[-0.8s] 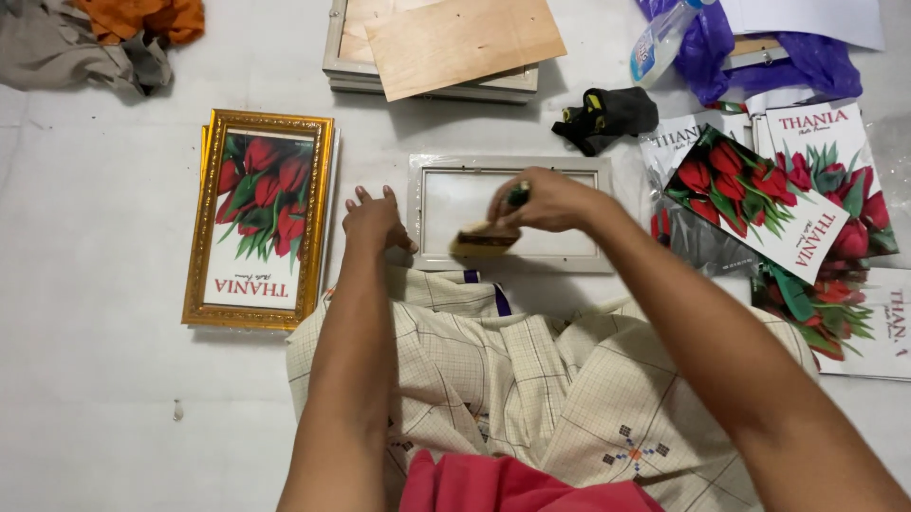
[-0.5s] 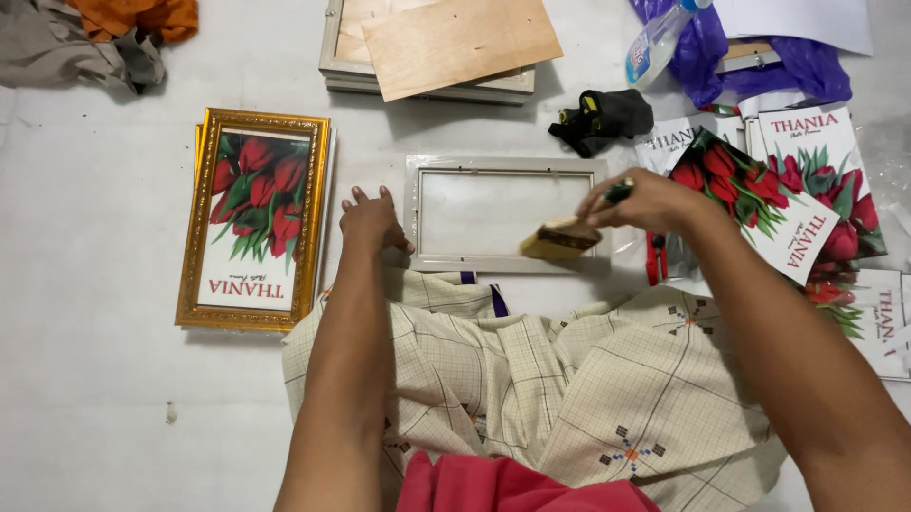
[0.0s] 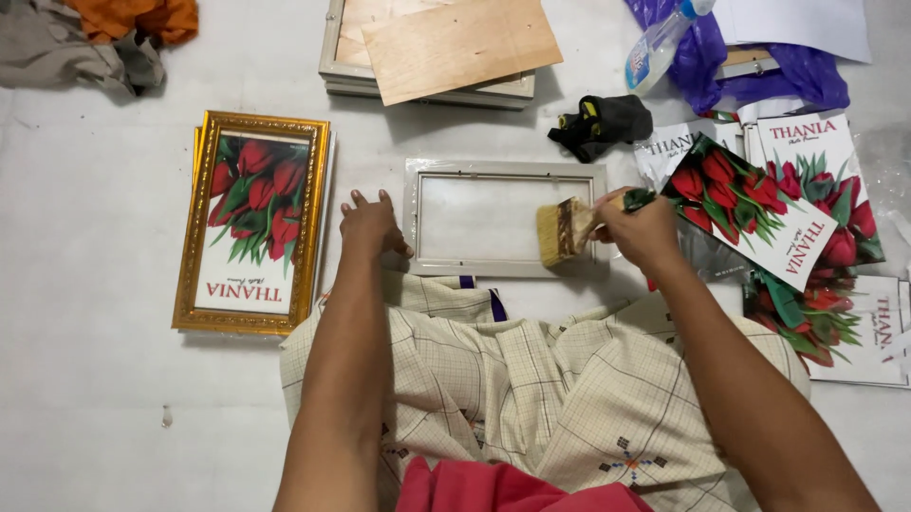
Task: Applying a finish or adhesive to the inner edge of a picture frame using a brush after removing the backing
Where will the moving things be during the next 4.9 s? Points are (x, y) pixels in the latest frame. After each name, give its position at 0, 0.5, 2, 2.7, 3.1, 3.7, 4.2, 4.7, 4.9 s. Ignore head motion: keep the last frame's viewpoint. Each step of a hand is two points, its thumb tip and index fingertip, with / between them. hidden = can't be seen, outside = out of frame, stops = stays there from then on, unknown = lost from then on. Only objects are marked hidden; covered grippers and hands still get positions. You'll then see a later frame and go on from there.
paintbrush with green-tipped handle: (584, 223) (520, 220) (463, 207) (533, 241) (534, 216) (555, 217) (558, 242) (576, 225) (579, 213)
left hand: (405, 251)/(382, 195) (404, 252)/(381, 196) (402, 245)/(382, 196) (422, 237)/(374, 186) (436, 241)/(375, 188) stops
right hand: (609, 213)/(602, 205) (539, 203)/(538, 204) (481, 231)/(464, 208) (545, 266)/(523, 234) (527, 242)/(517, 213) (548, 240)/(536, 210) (577, 275)/(542, 242) (596, 261)/(563, 226) (586, 243)/(568, 217)

